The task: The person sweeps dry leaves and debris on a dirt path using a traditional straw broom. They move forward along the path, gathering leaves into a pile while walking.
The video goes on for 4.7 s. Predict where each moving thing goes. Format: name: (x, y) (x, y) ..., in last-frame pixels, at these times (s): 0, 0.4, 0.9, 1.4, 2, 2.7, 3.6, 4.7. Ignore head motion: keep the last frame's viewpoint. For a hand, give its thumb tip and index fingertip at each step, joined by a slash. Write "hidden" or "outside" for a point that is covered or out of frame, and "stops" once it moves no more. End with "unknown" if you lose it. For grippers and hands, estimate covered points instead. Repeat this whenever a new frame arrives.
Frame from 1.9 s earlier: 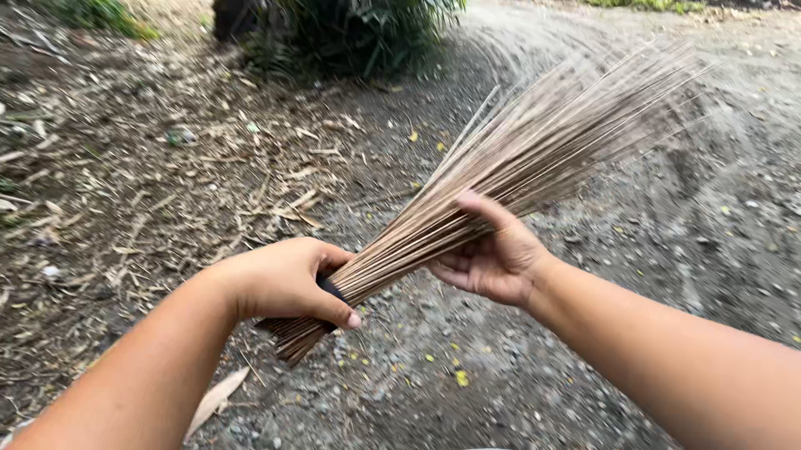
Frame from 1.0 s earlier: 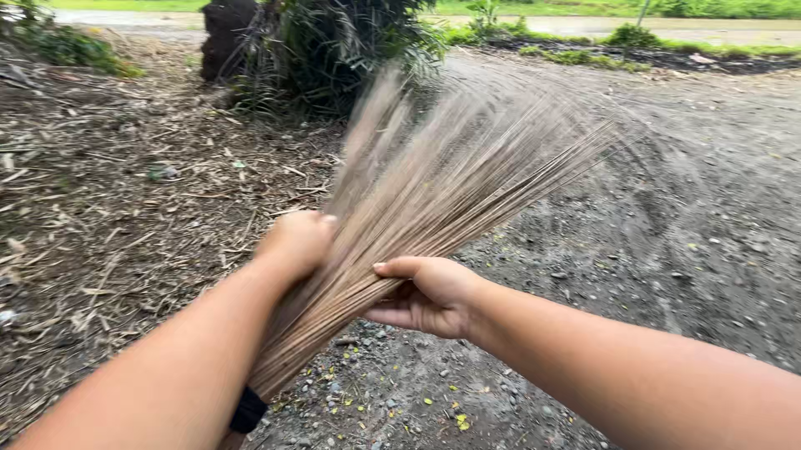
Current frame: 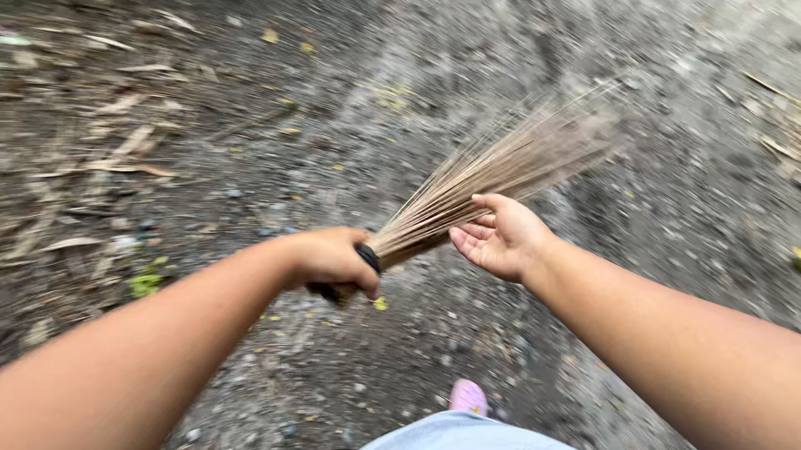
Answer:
straw broom: (457, 200) (544, 296) (318, 236) (515, 270) (328, 172) (262, 193) (350, 148) (371, 75)
left hand: (372, 294)/(373, 262) (547, 313)/(546, 321) (336, 254)/(332, 260) (509, 272)/(510, 281) (349, 206)/(340, 207) (302, 213)/(295, 216) (362, 160)/(361, 167) (398, 103)/(386, 101)
right hand: (473, 198)/(461, 212) (583, 259)/(578, 267) (554, 236)/(548, 243) (547, 219)/(541, 225) (472, 164)/(468, 171) (472, 151)/(468, 158) (539, 99)/(535, 106) (491, 66)/(486, 74)

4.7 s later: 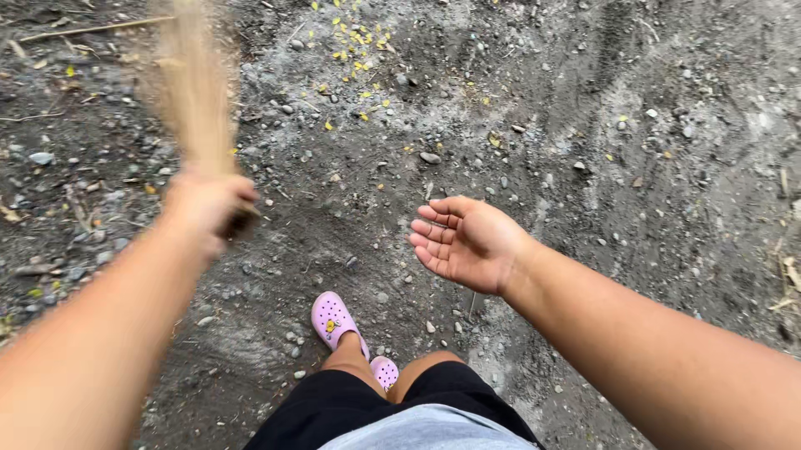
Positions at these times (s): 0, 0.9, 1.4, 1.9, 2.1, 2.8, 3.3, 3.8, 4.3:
straw broom: (204, 119) (353, 86) (413, 144) (454, 41) (506, 88) outside (227, 37) outside outside
left hand: (251, 191)/(231, 177) (377, 158)/(363, 148) (394, 140)/(393, 146) (465, 96)/(453, 89) (500, 93)/(497, 103) (384, 17)/(373, 23) (196, 18)/(206, 36) outside outside
right hand: (438, 204)/(424, 212) (519, 102)/(505, 115) (557, 74)/(545, 86) (550, 34)/(540, 44) (548, 16)/(536, 27) outside outside outside outside

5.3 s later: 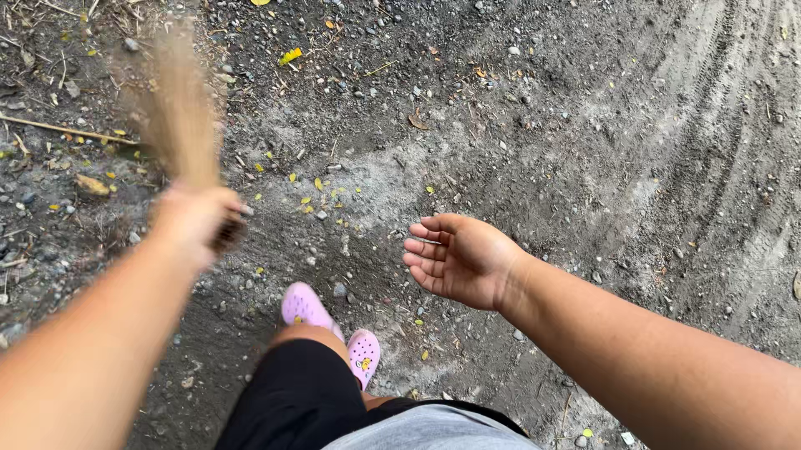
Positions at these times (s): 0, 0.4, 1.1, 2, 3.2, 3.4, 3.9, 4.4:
straw broom: (190, 140) (387, 236) (268, 140) (189, 212) (321, 107) outside (519, 157) outside
left hand: (234, 207)/(217, 193) (375, 230)/(376, 242) (258, 186)/(261, 187) (134, 216)/(141, 231) (286, 75)/(291, 96) (291, 40)/(285, 45) (516, 157)/(510, 169) outside
right hand: (428, 222)/(415, 231) (412, 182)/(401, 189) (335, 114)/(325, 126) (275, 51)/(265, 62) (584, 66)/(571, 72) (586, 48)/(574, 53) (577, 49)/(564, 55) (536, 6)/(523, 14)

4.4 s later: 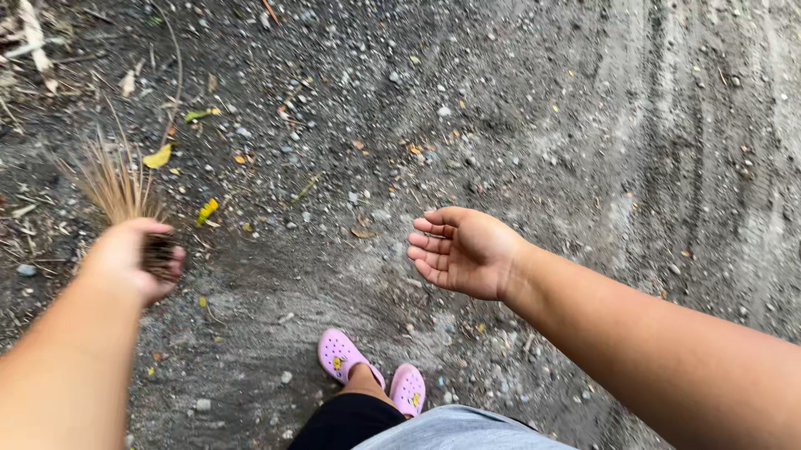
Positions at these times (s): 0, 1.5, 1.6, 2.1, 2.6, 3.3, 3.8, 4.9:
straw broom: (129, 202) (439, 210) (377, 197) (383, 119) (337, 156) (491, 131) (274, 16) (401, 20)
left hand: (167, 228)/(163, 234) (430, 198)/(433, 210) (354, 193)/(354, 203) (402, 164)/(391, 165) (312, 146)/(315, 155) (488, 125)/(488, 135) (305, 36)/(297, 44) (440, 59)/(425, 58)
right hand: (430, 216)/(418, 226) (482, 114)/(473, 125) (485, 111)/(476, 122) (504, 89)/(495, 99) (525, 84)/(514, 94) (536, 49)/(524, 56) outside/(472, 3) outside

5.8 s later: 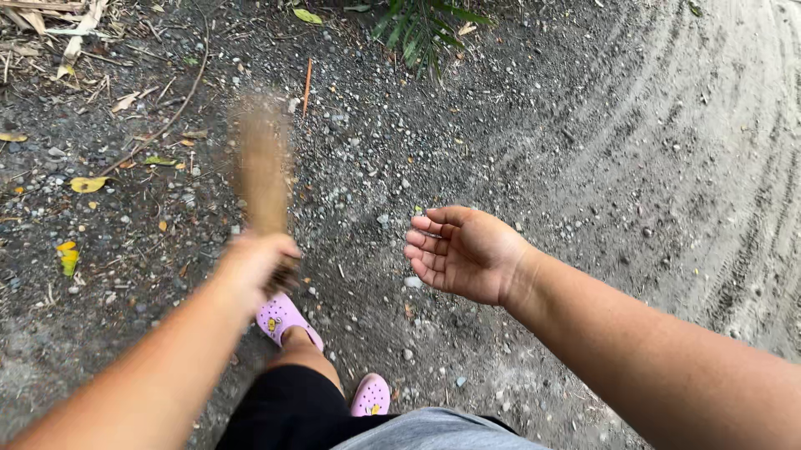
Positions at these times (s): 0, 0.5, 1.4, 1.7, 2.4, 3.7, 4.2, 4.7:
straw broom: (265, 194) (263, 210) (110, 166) (103, 56) (161, 88) outside (97, 42) outside
left hand: (294, 250)/(287, 245) (233, 193)/(237, 205) (65, 153)/(77, 168) (169, 109)/(150, 96) (131, 69)/(136, 83) outside (59, 32)/(75, 53) outside
right hand: (434, 212)/(419, 222) (356, 126)/(343, 133) (263, 54)/(251, 64) (294, 23)/(286, 31) outside outside outside outside

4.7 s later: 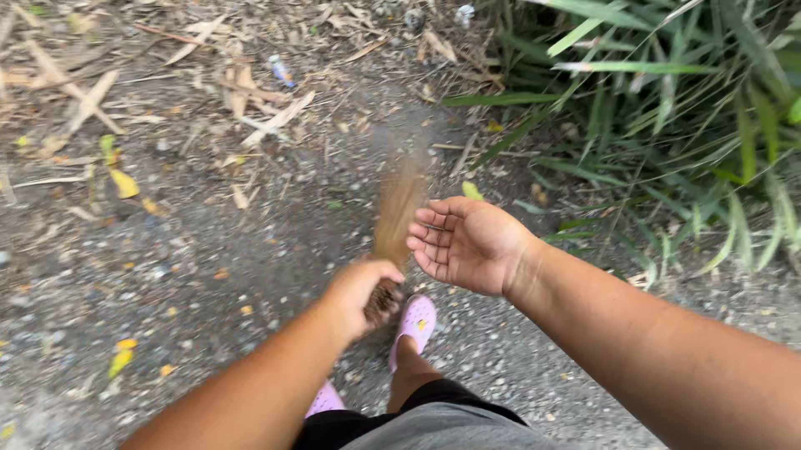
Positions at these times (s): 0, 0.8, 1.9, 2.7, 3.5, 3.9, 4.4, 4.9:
straw broom: (396, 231) (375, 131) (396, 88) (387, 73) (472, 104) (505, 96) (357, 103) outside
left hand: (397, 275)/(390, 272) (396, 192)/(386, 185) (434, 123)/(426, 131) (409, 100)/(397, 107) (454, 90)/(452, 104) (517, 133)/(509, 137) (372, 117)/(367, 124) outside
right hand: (434, 206)/(421, 217) (496, 145)/(487, 154) (514, 71)/(505, 77) (603, 85)/(596, 94) (645, 90)/(636, 98) (618, 73)/(609, 82) (600, 11)/(581, 14) outside

